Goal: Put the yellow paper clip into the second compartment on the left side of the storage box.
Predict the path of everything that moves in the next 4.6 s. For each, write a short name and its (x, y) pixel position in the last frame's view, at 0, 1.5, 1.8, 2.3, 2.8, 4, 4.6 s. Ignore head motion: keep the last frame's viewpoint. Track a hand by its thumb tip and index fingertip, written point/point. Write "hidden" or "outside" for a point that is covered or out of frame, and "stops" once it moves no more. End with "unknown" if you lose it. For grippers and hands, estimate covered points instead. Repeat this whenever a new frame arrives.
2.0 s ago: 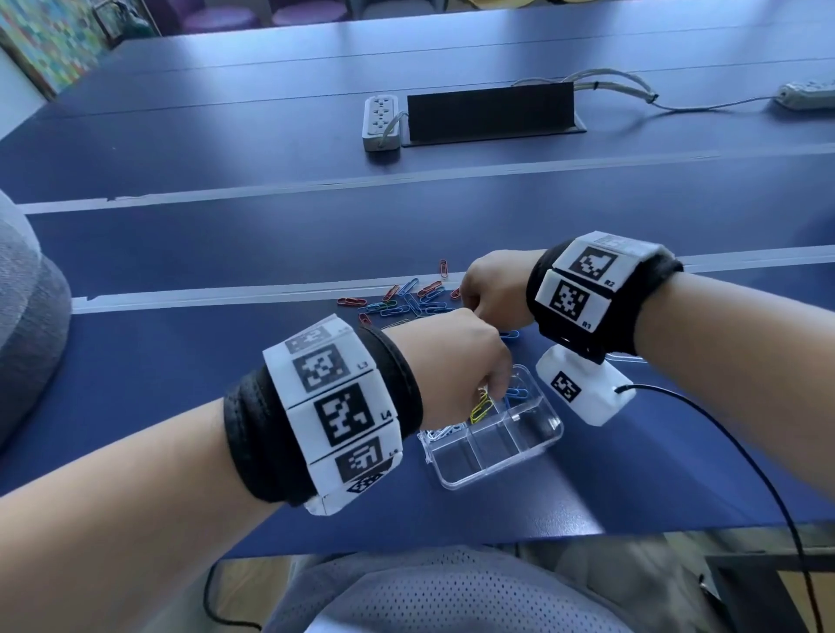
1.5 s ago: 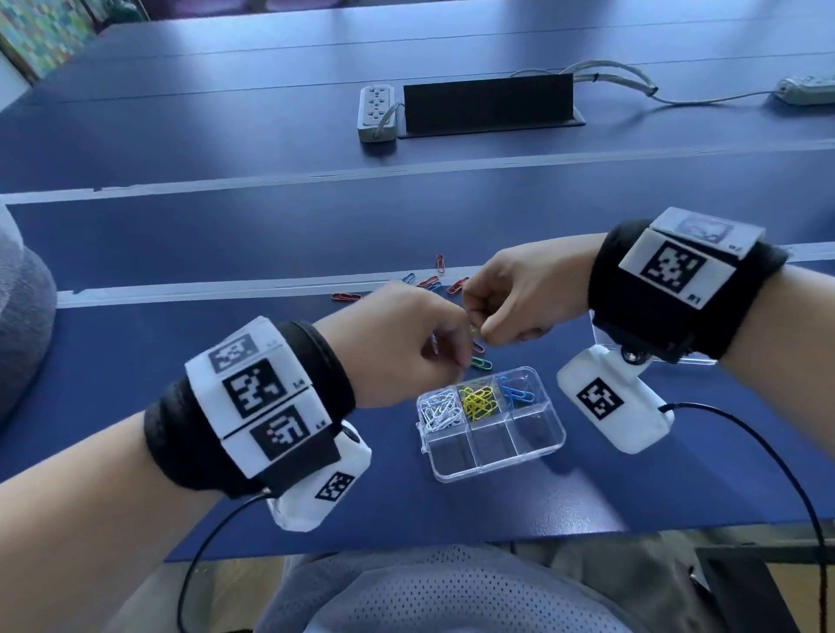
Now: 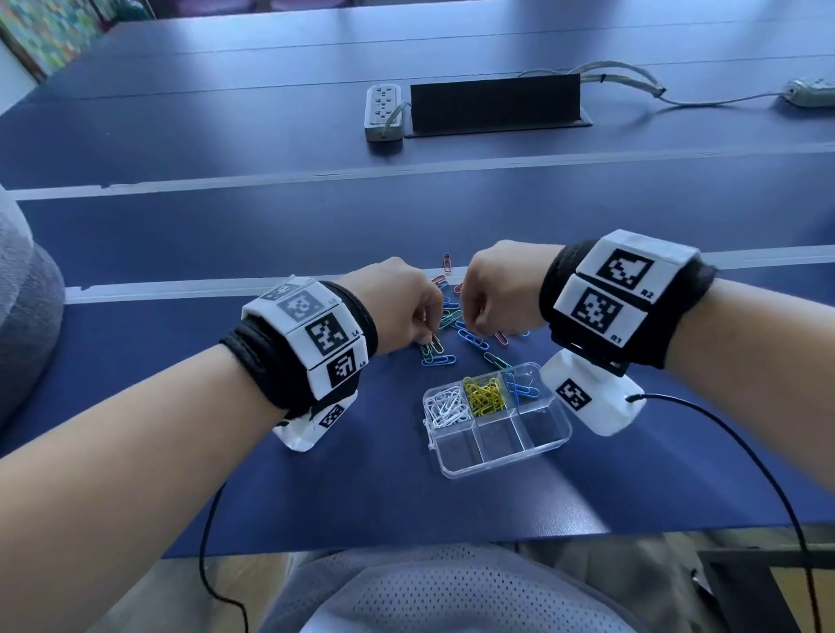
left hand: (432, 331)/(439, 328) (436, 318)/(431, 325) (442, 309)/(448, 306) (427, 266)/(436, 279) (424, 310)/(427, 306) (399, 325)/(389, 324) (404, 305)/(397, 306)
right hand: (482, 317)/(481, 334) (511, 295)/(520, 298) (501, 297)/(512, 299) (511, 286)/(486, 286) (492, 312)/(474, 304) (508, 267)/(510, 279) (579, 252)/(570, 264)

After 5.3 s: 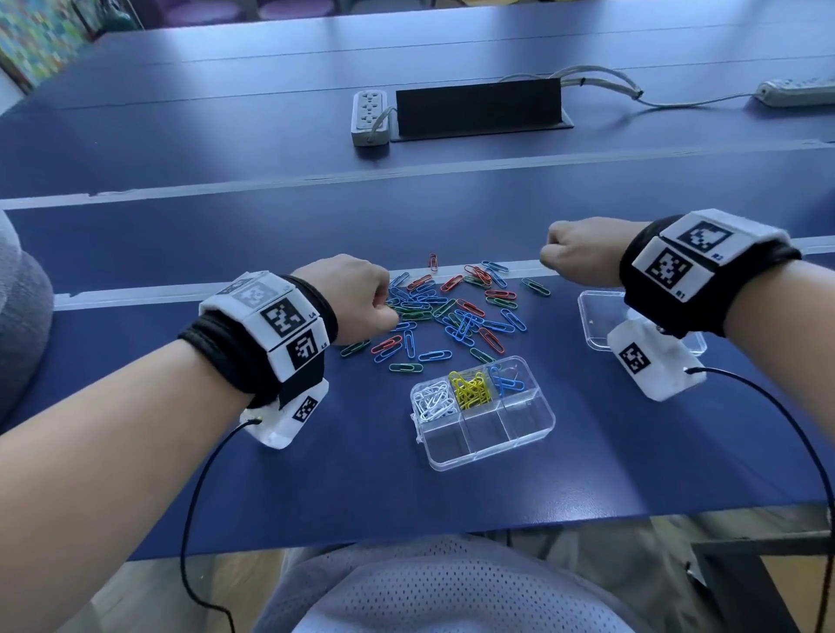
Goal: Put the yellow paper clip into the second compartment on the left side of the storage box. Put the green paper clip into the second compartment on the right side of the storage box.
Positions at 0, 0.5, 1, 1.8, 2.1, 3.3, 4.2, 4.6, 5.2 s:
small bunch of yellow paper clips: hidden hidden (485, 433) (485, 433) (477, 430) (474, 414) (467, 401) hidden hidden
left hand: (388, 307)/(376, 311) (394, 308)/(366, 320) (451, 346)/(440, 363) (468, 373)/(493, 394) (462, 370)/(501, 364) (422, 315)/(419, 285) (402, 304)/(404, 310) (423, 290)/(420, 294) (377, 287)/(400, 288)
right hand: (546, 250)/(553, 259) (474, 309)/(451, 332) (488, 362)/(455, 377) (495, 390)/(521, 398) (481, 417)/(483, 410) (494, 393)/(499, 392) (473, 385)/(498, 381) (485, 380)/(492, 380) (487, 380)/(489, 381)

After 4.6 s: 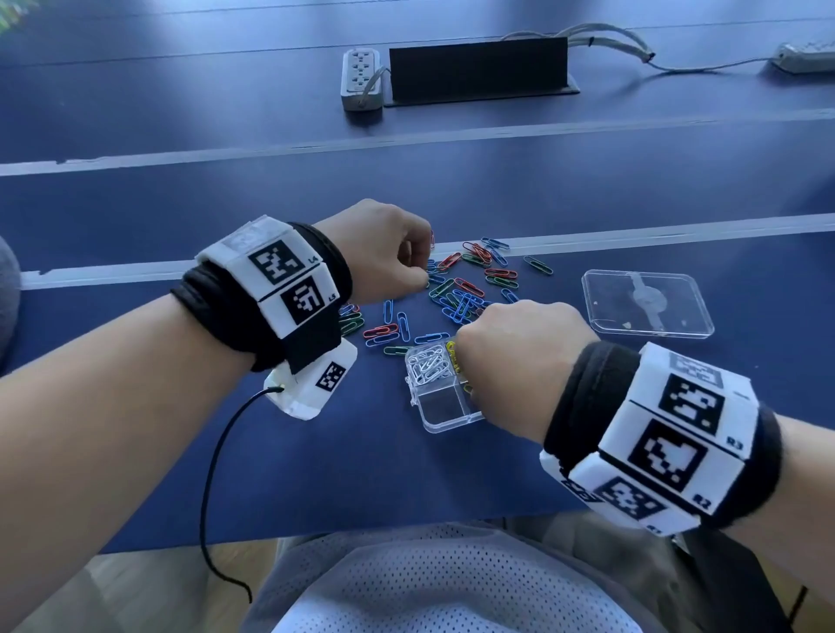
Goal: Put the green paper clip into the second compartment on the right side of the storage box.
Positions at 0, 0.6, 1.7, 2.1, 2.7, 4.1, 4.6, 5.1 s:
bunch of green paper clips: hidden hidden hidden hidden (381, 285) hidden (358, 299) (441, 320)
left hand: (419, 269)/(416, 274) (370, 265)/(395, 267) (403, 288)/(404, 289) (408, 294)/(406, 295) (386, 272)/(393, 272) (355, 318)/(348, 319) (363, 282)/(366, 284) (483, 330)/(508, 347)
right hand: (485, 365)/(494, 366) (487, 365)/(490, 368) (455, 333)/(477, 341) (464, 286)/(451, 300) (442, 281)/(446, 287) (415, 282)/(439, 286) (469, 291)/(446, 302) (544, 365)/(503, 351)

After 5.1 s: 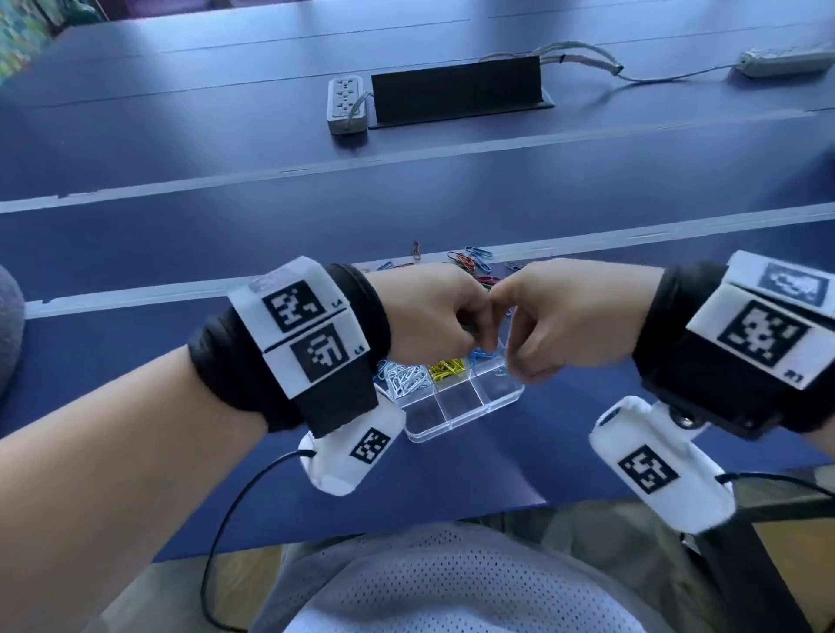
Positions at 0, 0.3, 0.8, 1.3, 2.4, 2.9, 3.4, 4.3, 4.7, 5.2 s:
clear plastic storage box: (453, 394) (453, 394) (453, 394) (456, 387) (467, 406) stops
bunch of green paper clips: (429, 327) (480, 336) (505, 417) stops
left hand: (467, 333)/(490, 348) (481, 344)/(514, 348) (476, 345)/(538, 341) (455, 309)/(480, 304) (384, 322)/(393, 313) (387, 321)/(398, 329) (388, 342)/(380, 332) (395, 301)/(402, 289) (389, 300)/(383, 305) (369, 288)/(369, 274)
right hand: (526, 363)/(487, 352) (522, 367)/(486, 330) (536, 340)/(508, 326) (513, 399)/(460, 321) (492, 310)/(476, 289) (500, 280)/(471, 295) (470, 311)/(485, 311) (444, 318)/(428, 309) (446, 315)/(453, 317) (456, 283)/(454, 272)

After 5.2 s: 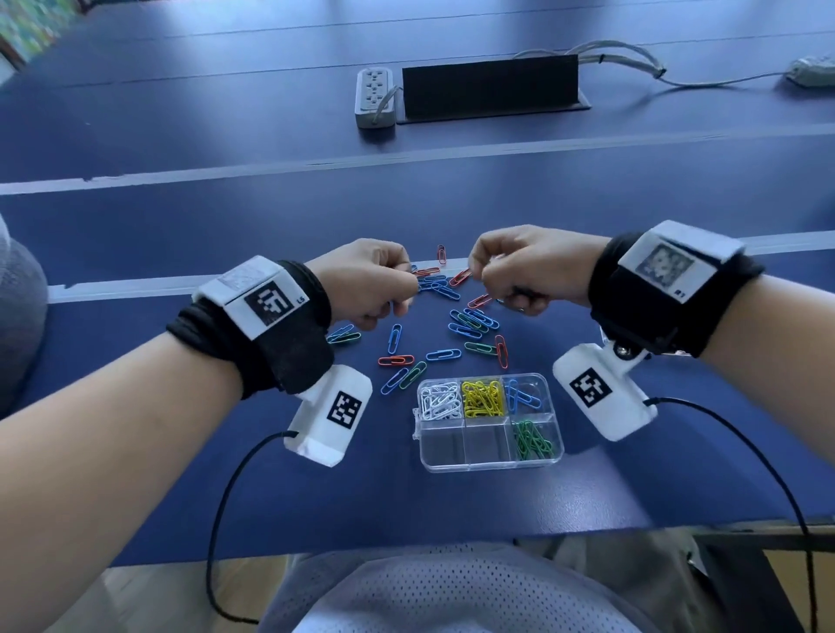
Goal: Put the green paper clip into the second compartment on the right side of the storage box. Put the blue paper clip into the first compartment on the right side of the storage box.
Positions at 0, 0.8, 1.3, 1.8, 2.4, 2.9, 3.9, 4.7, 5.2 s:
bunch of blue paper clips: (524, 295) hidden hidden hidden hidden hidden (598, 357) (594, 364) (545, 366)
left hand: (393, 293)/(395, 280) (412, 334)/(398, 332) (396, 344)/(378, 339) (400, 334)/(391, 334) (410, 314)/(383, 327) (426, 297)/(415, 318) (527, 355)/(557, 375) (509, 349)/(566, 372) (508, 360)/(526, 368)
right hand: (484, 294)/(483, 282) (475, 328)/(482, 327) (513, 296)/(519, 290) (476, 321)/(474, 317) (476, 331)/(505, 331) (480, 327)/(490, 315) (567, 357)/(564, 348) (557, 372)/(537, 367) (546, 387)/(526, 376)

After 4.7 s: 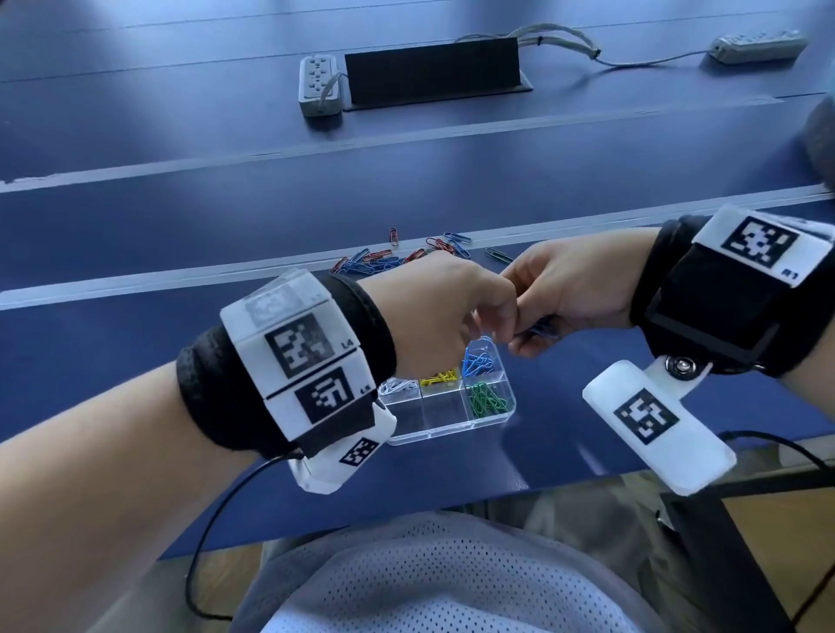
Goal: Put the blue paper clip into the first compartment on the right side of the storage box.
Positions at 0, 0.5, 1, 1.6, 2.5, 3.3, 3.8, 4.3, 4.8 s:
bunch of blue paper clips: (541, 328) (495, 334) (468, 351) (469, 358) stops
left hand: (457, 318)/(513, 336) (458, 329)/(476, 336) (444, 359)/(454, 366) (475, 335)/(484, 325) (420, 309)/(435, 312) (360, 331)/(346, 340) (347, 325)/(353, 322) (303, 259)/(313, 261) (349, 257)/(341, 255)
right hand: (507, 338)/(488, 336) (497, 353)/(478, 345) (487, 349)/(462, 341) (505, 323)/(476, 325) (469, 347)/(472, 338) (458, 295)/(443, 295) (432, 274)/(431, 283) (440, 216)/(437, 225) (408, 257)/(419, 255)

